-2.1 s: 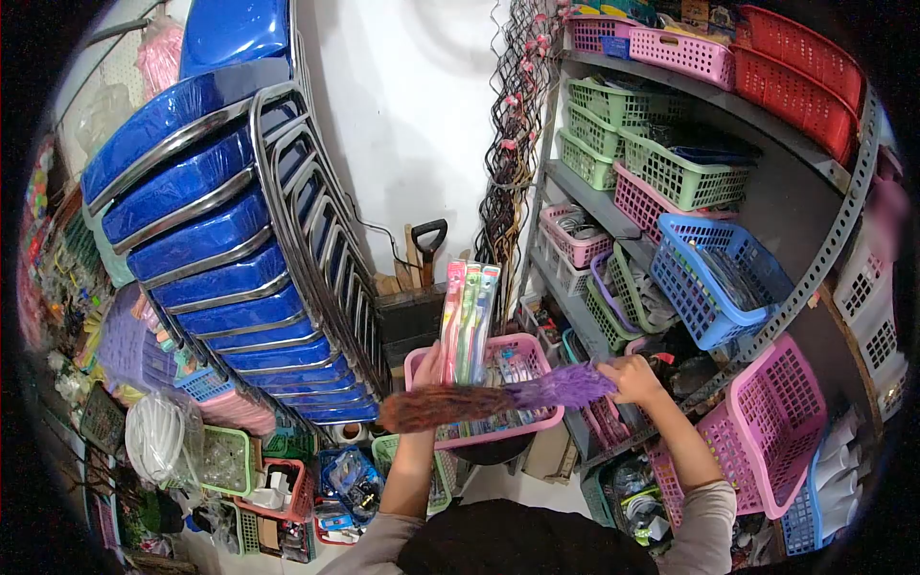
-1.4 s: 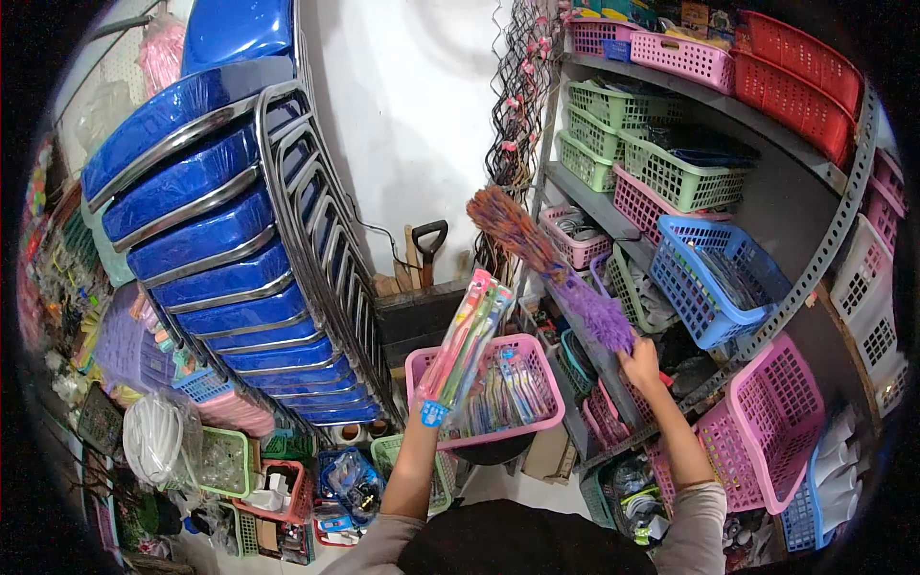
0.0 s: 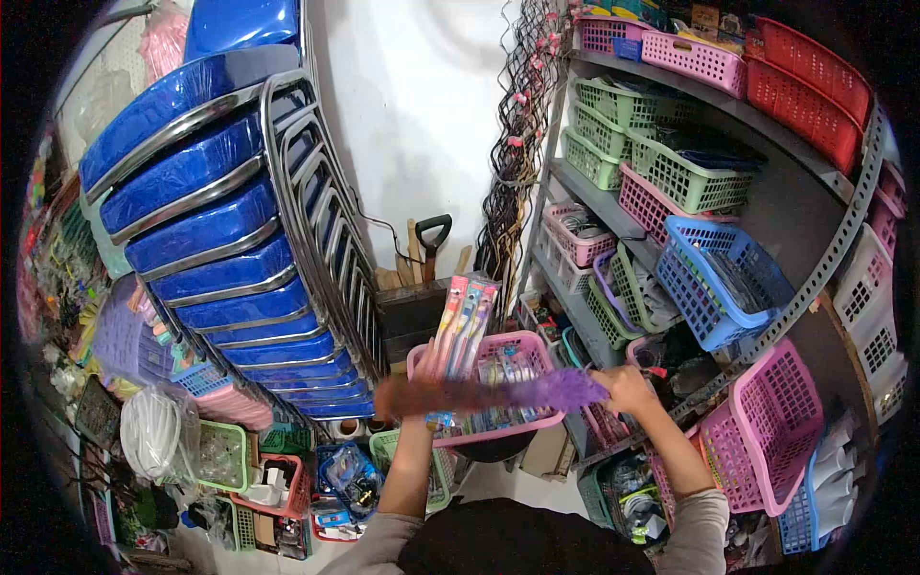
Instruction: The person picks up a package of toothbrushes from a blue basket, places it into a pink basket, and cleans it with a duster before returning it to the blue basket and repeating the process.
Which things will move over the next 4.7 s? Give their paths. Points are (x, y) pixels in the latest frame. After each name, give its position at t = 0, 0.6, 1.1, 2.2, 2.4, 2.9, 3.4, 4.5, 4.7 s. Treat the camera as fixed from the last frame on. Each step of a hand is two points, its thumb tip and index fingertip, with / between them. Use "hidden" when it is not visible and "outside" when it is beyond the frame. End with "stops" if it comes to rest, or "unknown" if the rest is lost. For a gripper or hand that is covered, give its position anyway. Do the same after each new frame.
purple and brown duster: (496, 395) (522, 313) (502, 332) (502, 362) (513, 375) (552, 340) stops
pink and red toothbrush pack: (457, 349) (452, 357) (455, 366) (471, 388) (484, 378) (586, 333) (703, 340) (721, 296) (704, 281)
blue plastic basket: (722, 283) (722, 283) (722, 283) (722, 283) (722, 283) (722, 283) (722, 283) (682, 294) (680, 294)
left hand: (424, 362)/(447, 358) (432, 344)/(448, 332) (436, 351)/(454, 342) (452, 383)/(468, 382) (468, 370)/(484, 369) (578, 343)/(594, 339) (684, 342)/(694, 333) (656, 370)/(652, 350) (650, 371)/(646, 351)
right hand: (595, 395)/(593, 376) (602, 380)/(605, 352) (582, 387)/(580, 361) (508, 406)/(522, 404) (518, 396)/(534, 382) (580, 382)/(603, 348) (700, 384)/(725, 362) (739, 326)/(752, 300) (722, 303)/(729, 279)

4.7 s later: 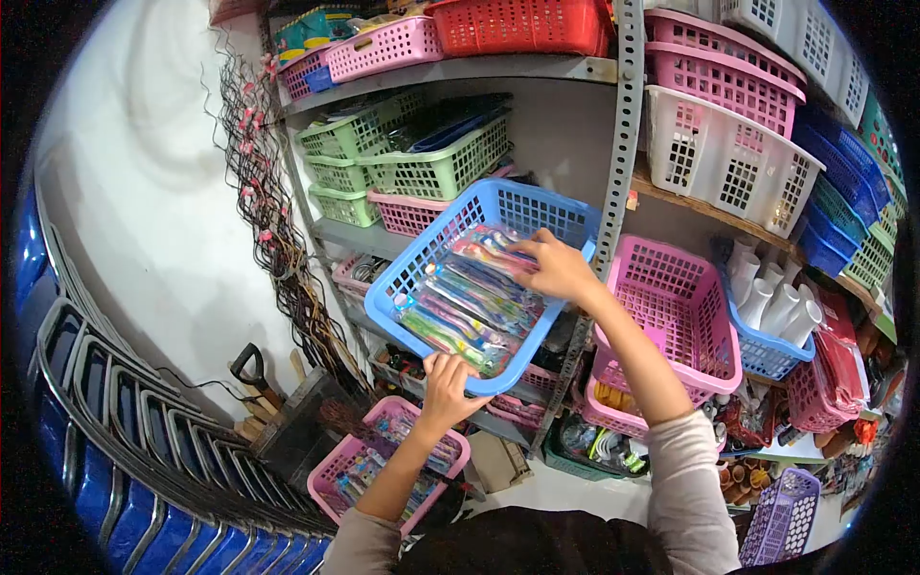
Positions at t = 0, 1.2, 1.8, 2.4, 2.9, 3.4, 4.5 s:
purple and brown duster: (372, 438) (372, 438) (372, 438) (372, 438) (365, 437) (393, 428) (394, 430)
pink and red toothbrush pack: (500, 256) (539, 222) stops
green toothbrush pack: hidden hidden hidden hidden hidden (408, 451) (343, 450)
blue plastic basket: (484, 283) (493, 257) (523, 231) (529, 237) stops
left hand: (493, 388)/(473, 378) (503, 334)/(497, 303) (517, 279)/(517, 232) (451, 416)/(450, 392) (410, 494)/(400, 481) (434, 464)/(428, 465) (354, 483)/(348, 468)
right hand: (521, 276)/(517, 246) (484, 322)/(490, 290) (535, 264)/(546, 249) (452, 419)/(448, 405) (435, 480)/(430, 464) (470, 471)/(472, 454) (494, 460)/(499, 452)

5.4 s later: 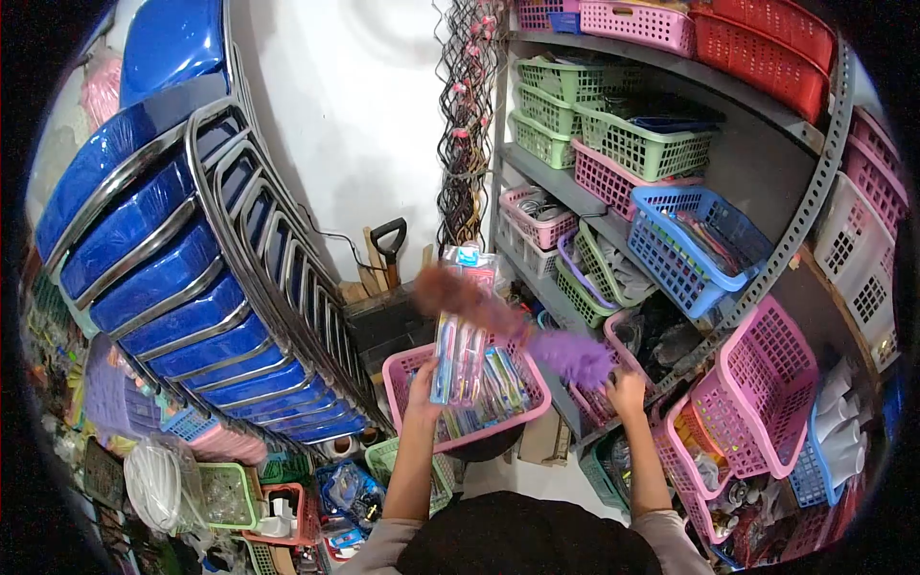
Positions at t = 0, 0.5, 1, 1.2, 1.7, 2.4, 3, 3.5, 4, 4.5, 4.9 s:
purple and brown duster: (517, 328) (510, 401) (522, 346) (521, 350) (544, 313) (517, 399) (543, 324) (514, 379) (504, 419) (488, 417) (494, 333)
green toothbrush pack: (463, 331) (466, 318) (470, 326) (470, 325) (455, 355) (451, 352) (460, 359) (463, 355) (464, 355) (454, 356) (455, 375)
left hand: (433, 359)/(448, 352) (431, 362)/(442, 354) (436, 362)/(451, 355) (432, 363)/(450, 355) (442, 358)/(465, 347) (421, 350)/(445, 347) (433, 357)/(454, 353) (430, 365)/(446, 358) (433, 369)/(445, 362) (420, 373)/(438, 368) (435, 379)/(452, 381)
right hand: (607, 382)/(613, 374) (613, 390)/(617, 382) (617, 383)/(621, 374) (617, 385)/(621, 377) (622, 382)/(628, 375) (616, 399)/(622, 393) (616, 390)/(624, 386) (613, 399)/(619, 393) (600, 409)/(605, 401) (580, 418)/(581, 411) (527, 406)/(534, 403)

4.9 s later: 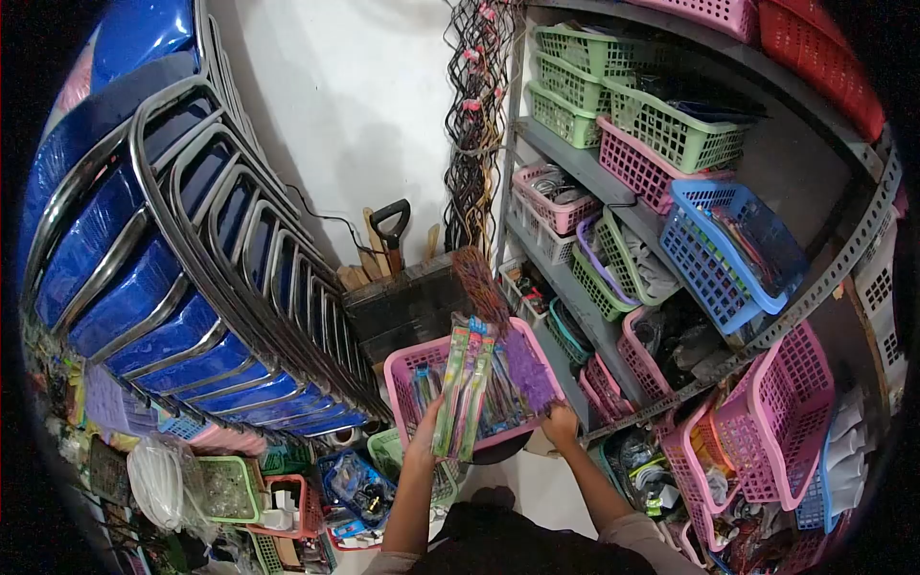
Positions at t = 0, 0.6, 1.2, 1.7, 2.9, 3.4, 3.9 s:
purple and brown duster: (507, 333) (515, 379) (506, 358) stops
green toothbrush pack: (464, 388) (476, 389) (589, 360) (712, 369) (750, 372) (735, 251) (717, 244)
blue plastic basket: (732, 254) (732, 254) (732, 254) (732, 254) (707, 260) (679, 274) (682, 273)
left hand: (442, 394)/(461, 394) (452, 396)/(469, 397) (592, 389)/(589, 368) (707, 370)/(712, 338) (706, 357)/(704, 335) (662, 383)/(650, 368) (656, 377)/(656, 359)
right hand: (540, 415)/(547, 411) (524, 406)/(545, 394) (586, 431)/(620, 376) (716, 419)/(738, 389) (755, 434)/(775, 402) (759, 295)/(771, 262) (729, 277)/(739, 255)

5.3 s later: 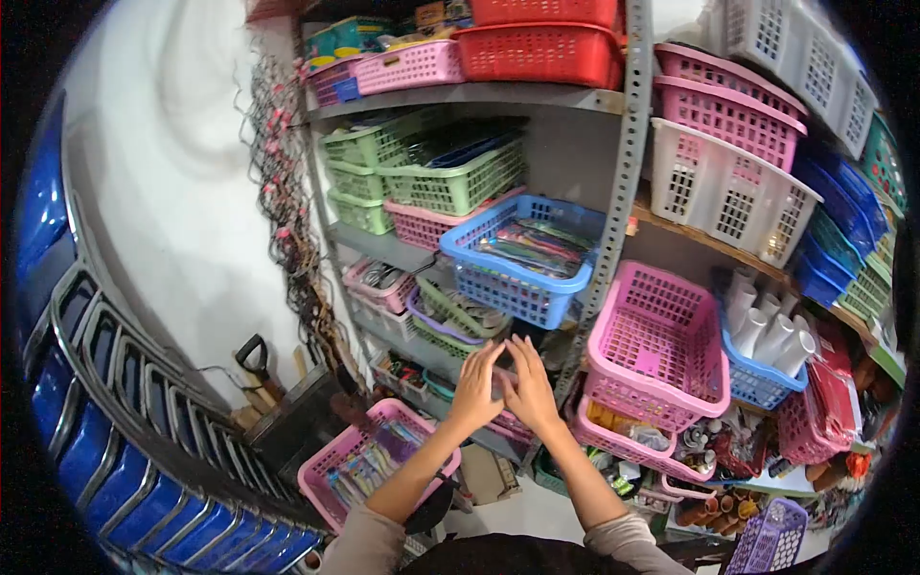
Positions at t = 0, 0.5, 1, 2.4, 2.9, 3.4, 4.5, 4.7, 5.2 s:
purple and brown duster: (379, 434) (379, 434) (379, 437) (367, 443) (370, 399) (374, 427) (361, 375) (383, 451) (366, 385)
multicolored toothbrush pack: (346, 490) (346, 490) (344, 495) (306, 463) (316, 442) (304, 433) (297, 442) (293, 427) (312, 434)
left hand: (506, 384)/(501, 345) (422, 477)/(407, 458) (382, 513)/(363, 505) (330, 496)/(315, 479) (331, 494)/(318, 461) (321, 495)/(308, 457) (299, 485)/(298, 467) (296, 479)/(297, 465) (303, 481)/(303, 464)
right hand: (506, 376)/(512, 343) (427, 462)/(424, 439) (433, 476)/(422, 459) (455, 473)/(461, 463) (471, 417)/(475, 413) (476, 405)/(480, 401) (474, 394)/(471, 385) (467, 408)/(468, 397) (476, 399)/(479, 392)

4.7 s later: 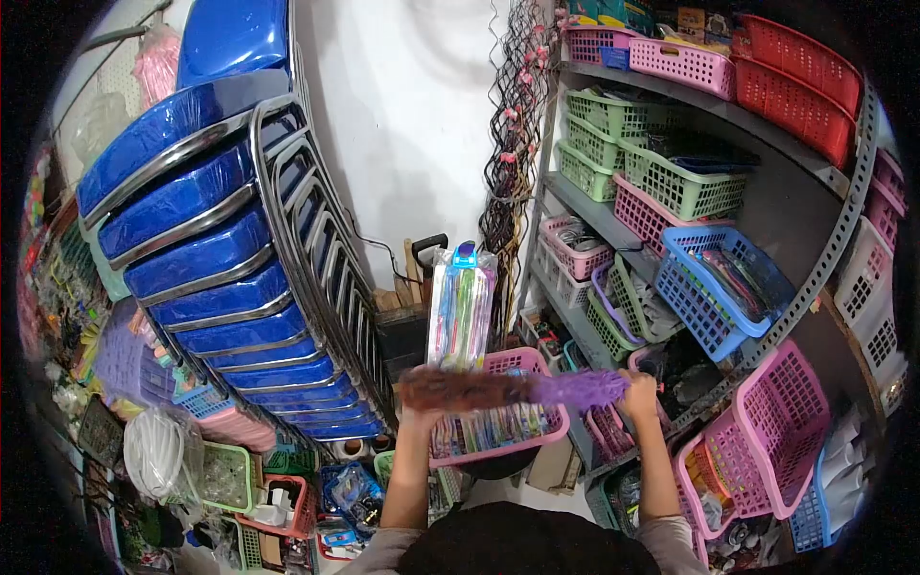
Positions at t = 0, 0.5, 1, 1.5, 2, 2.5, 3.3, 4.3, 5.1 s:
purple and brown duster: (520, 390) (541, 325) (539, 324) (520, 396) (516, 400) (519, 383) (515, 380) (501, 380) (513, 363)
multicolored toothbrush pack: (460, 328) (473, 342) (472, 352) (462, 363) (461, 364) (451, 380) (454, 378) (451, 407) (557, 382)
left hand: (428, 374)/(436, 363) (433, 379)/(441, 364) (430, 375)/(458, 362) (455, 372)/(448, 353) (425, 380)/(437, 368) (434, 375)/(439, 371) (420, 377)/(439, 365) (429, 406)/(441, 407) (537, 381)/(554, 380)
right hand: (616, 391)/(621, 382) (626, 388)/(631, 382) (614, 391)/(619, 387) (609, 405)/(615, 403) (616, 407)/(623, 405) (613, 410)/(618, 406) (607, 411)/(612, 408) (528, 436)/(540, 429) (556, 414)/(578, 380)

